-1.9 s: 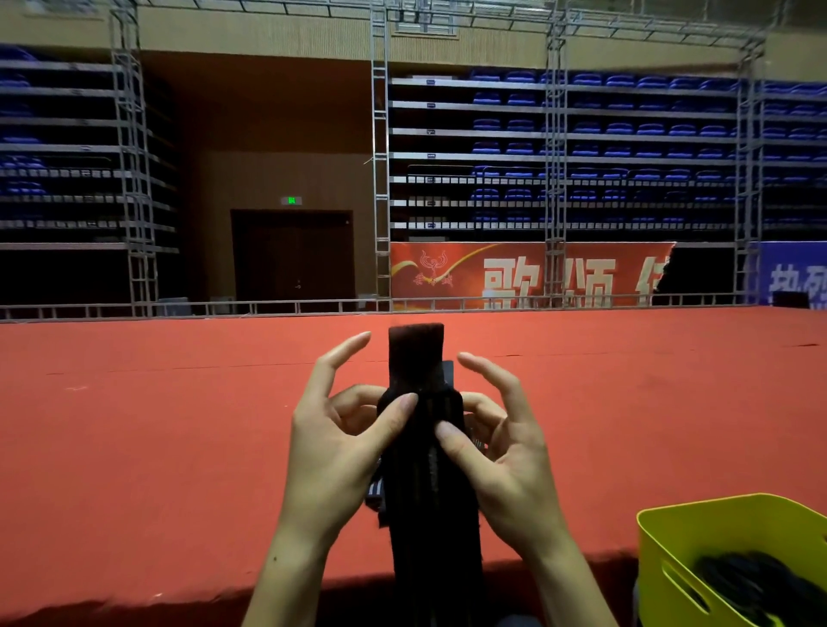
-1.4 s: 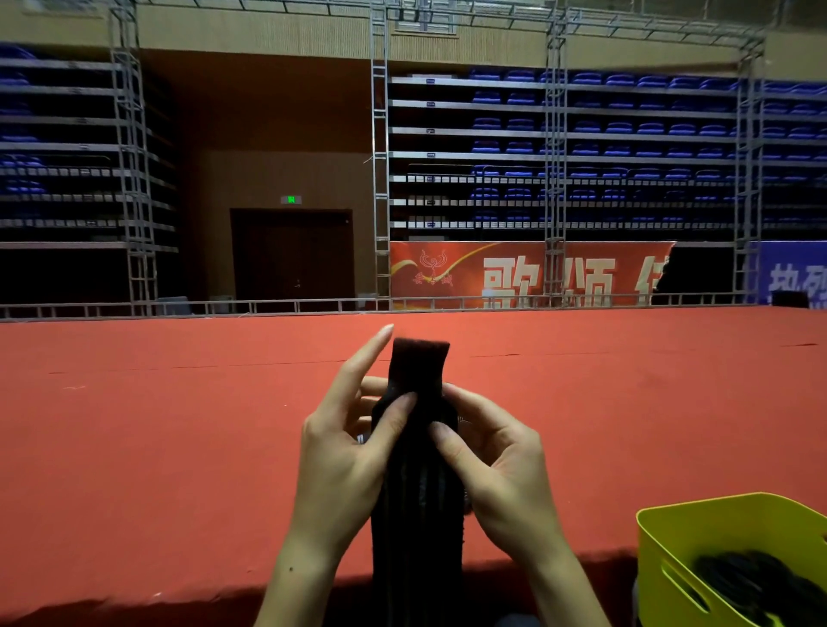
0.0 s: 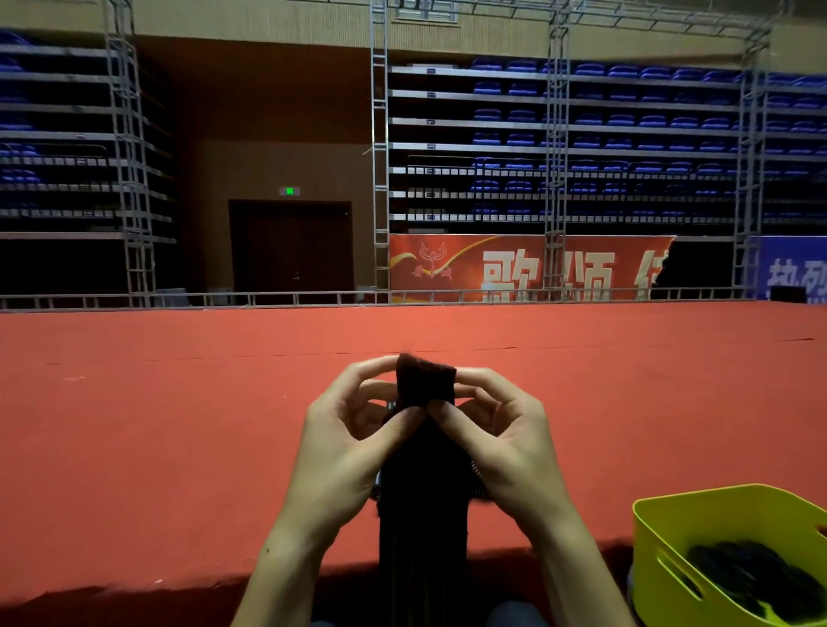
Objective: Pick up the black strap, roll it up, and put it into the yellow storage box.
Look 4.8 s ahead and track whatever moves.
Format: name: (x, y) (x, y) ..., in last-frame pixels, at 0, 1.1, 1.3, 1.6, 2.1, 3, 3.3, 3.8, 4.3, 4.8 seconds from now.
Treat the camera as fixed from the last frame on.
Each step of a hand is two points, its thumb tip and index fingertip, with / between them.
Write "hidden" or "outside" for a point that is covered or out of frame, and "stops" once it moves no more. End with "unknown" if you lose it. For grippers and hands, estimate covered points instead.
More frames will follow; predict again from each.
black strap with grey stripes: (424, 485) (414, 495) (413, 493) (414, 488) (416, 489) (410, 484) (422, 486) (406, 465) (424, 448) (425, 472)
left hand: (422, 409)/(407, 356) (418, 423)/(405, 385) (420, 437)/(406, 373) (414, 430)/(410, 384) (410, 417)/(405, 398) (401, 414)/(407, 393) (391, 405)/(403, 379) (408, 398)/(394, 351) (411, 397)/(390, 339) (412, 404)/(411, 366)
right hand: (435, 403)/(433, 379) (437, 419)/(426, 394) (437, 413)/(435, 391) (447, 423)/(431, 402) (444, 421)/(423, 401) (441, 405)/(439, 383) (448, 403)/(441, 393) (438, 418)/(434, 362) (434, 394)/(460, 342) (445, 421)/(440, 387)

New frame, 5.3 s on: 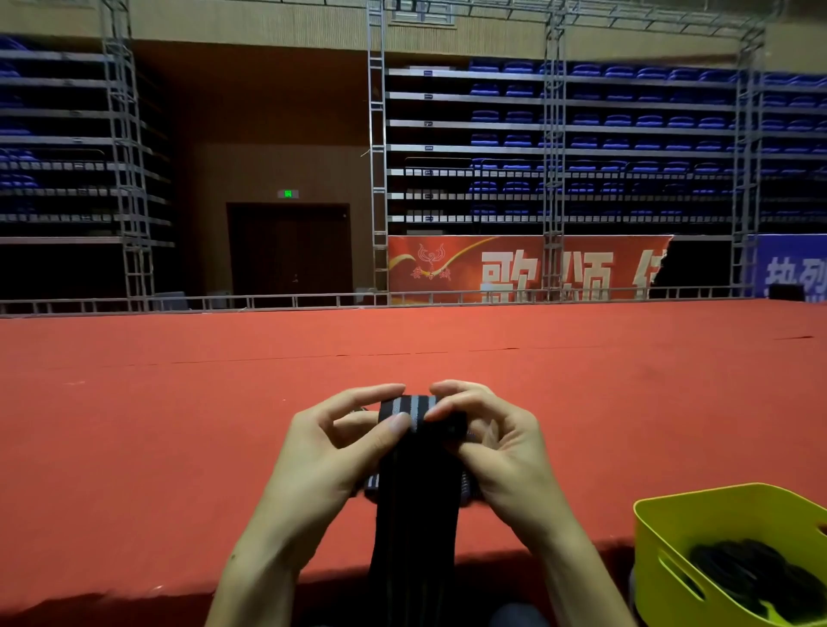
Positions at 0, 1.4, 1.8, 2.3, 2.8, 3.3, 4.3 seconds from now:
left hand: (402, 417)/(404, 390) (400, 461)/(393, 405) (403, 435)/(404, 414) (403, 452)/(404, 412) (406, 449)/(399, 403) (401, 446)/(395, 410) (415, 452)/(396, 404)
right hand: (444, 442)/(432, 416) (431, 459)/(437, 407) (446, 471)/(440, 428) (434, 453)/(431, 408) (431, 457)/(436, 400) (434, 477)/(439, 417) (441, 472)/(434, 414)

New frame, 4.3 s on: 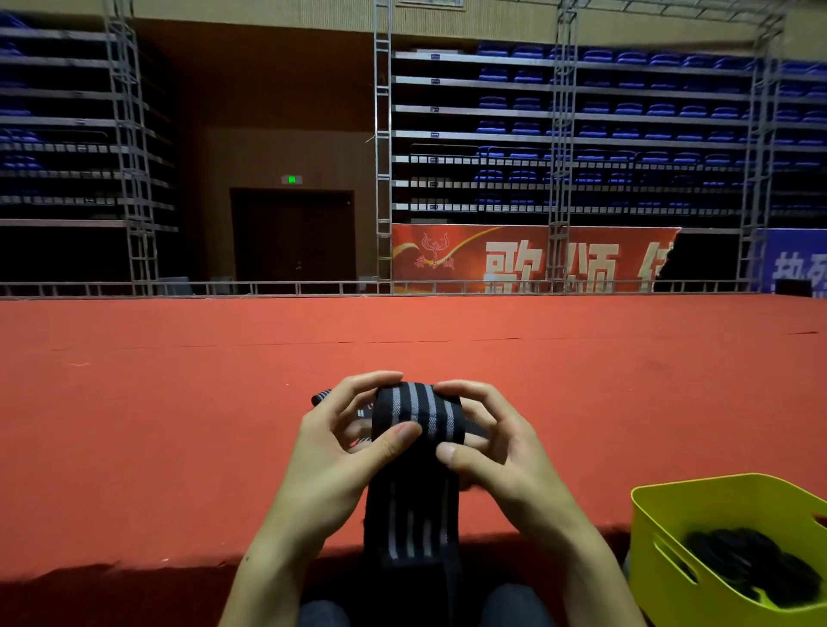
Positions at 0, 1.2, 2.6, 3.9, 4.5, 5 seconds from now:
black strap with grey stripes: (415, 452) (422, 437) (684, 415) (676, 543) (667, 510) (667, 510)
left hand: (419, 430)/(401, 384) (406, 462)/(400, 408) (666, 454)/(653, 403) (692, 520)/(641, 451) (684, 508)/(642, 446) (505, 440)/(482, 394)
right hand: (443, 451)/(438, 394) (442, 429)/(444, 395) (689, 457)/(697, 400) (692, 577)/(687, 535) (670, 499)/(677, 490) (521, 428)/(532, 397)

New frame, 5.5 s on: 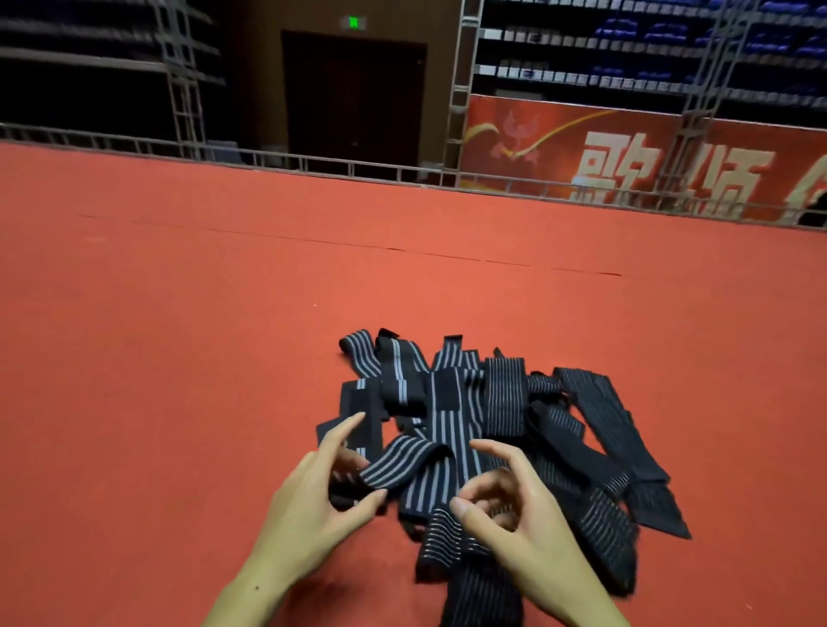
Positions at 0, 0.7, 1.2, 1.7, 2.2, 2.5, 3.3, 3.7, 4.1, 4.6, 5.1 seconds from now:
pair of black grey-striped straps: (385, 463) (364, 458) (392, 478) (400, 518) (389, 522) (372, 495) (362, 479) (366, 477) (405, 451) (467, 399) (469, 383)
left hand: (382, 499)/(364, 416) (370, 468)/(348, 394) unknown
right hand: (456, 506)/(473, 447) (404, 447)/(414, 421) (410, 448)/(436, 390) (422, 495)/(443, 427) (403, 484)/(428, 422) (382, 444)/(413, 407) (368, 433)/(393, 376) (381, 425)/(417, 348) (434, 409)/(488, 335) (512, 320)/(579, 253) (518, 272)/(578, 204)

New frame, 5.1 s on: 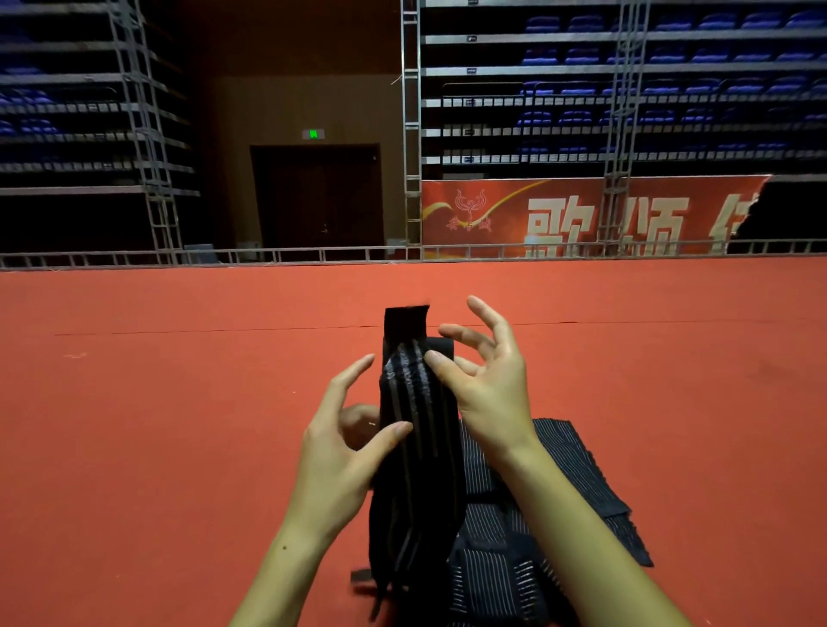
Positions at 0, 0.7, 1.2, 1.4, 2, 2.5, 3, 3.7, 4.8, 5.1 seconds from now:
pair of black grey-striped straps: (417, 446) (410, 442) (398, 458) (394, 455) (392, 452) (400, 445) (397, 453) (411, 463) (416, 465) (403, 450)
left hand: (409, 424)/(375, 355) (413, 437)/(376, 355) (384, 395)/(343, 331) (383, 395)/(349, 332) (365, 399)/(341, 331) (367, 408)/(350, 349) (400, 406)/(372, 354) (390, 387)/(386, 363) (412, 386)/(378, 323) (409, 364)/(367, 321)
right hand: (432, 355)/(467, 301) (420, 389)/(458, 336) (414, 404)/(449, 341) (413, 391)/(446, 331) (426, 401)/(459, 337) (440, 380)/(483, 318) (413, 394)/(460, 325) (436, 421)/(449, 350) (432, 396)/(468, 347) (430, 404)/(492, 334)

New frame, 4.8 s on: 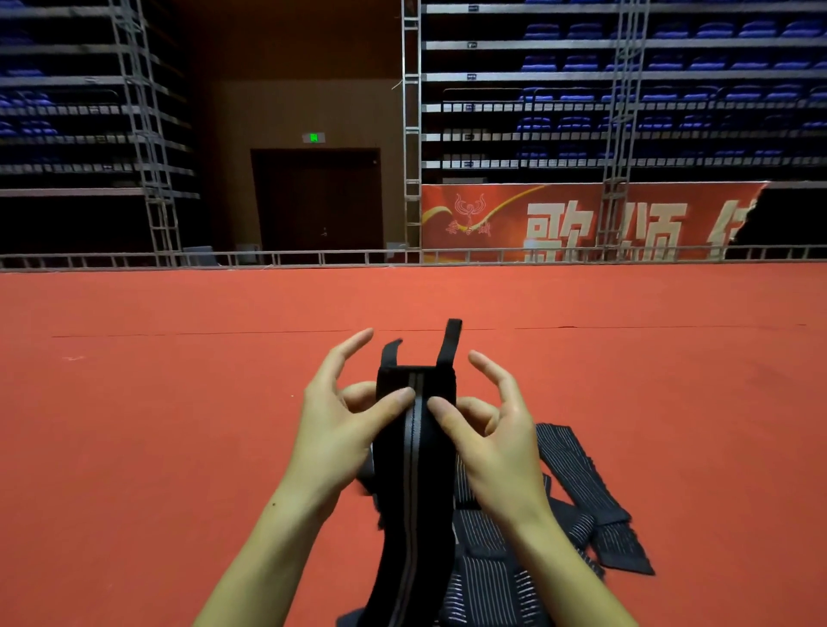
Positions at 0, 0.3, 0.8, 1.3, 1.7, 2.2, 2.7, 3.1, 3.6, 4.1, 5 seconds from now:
pair of black grey-striped straps: (415, 472) (402, 457) (391, 466) (417, 480) (433, 498) (460, 468) (464, 482) (466, 496) (442, 469) (452, 475) (428, 475)
left hand: (412, 391)/(378, 328) (408, 370)/(367, 326) (401, 385)/(357, 306) (411, 437)/(363, 350) (383, 407)/(364, 362) (420, 457)/(389, 366) (448, 460)/(444, 394) (466, 455)/(427, 352) (424, 412)/(397, 318) (464, 410)/(422, 323) (374, 339)/(344, 315)
right hand: (432, 402)/(469, 352) (429, 410)/(492, 339) (399, 437)/(469, 348) (431, 392)/(500, 322) (435, 432)/(490, 363) (455, 399)/(496, 351) (480, 388)/(505, 368) (469, 398)/(493, 382) (451, 412)/(458, 408) (468, 360)/(486, 305) (447, 390)/(473, 302)

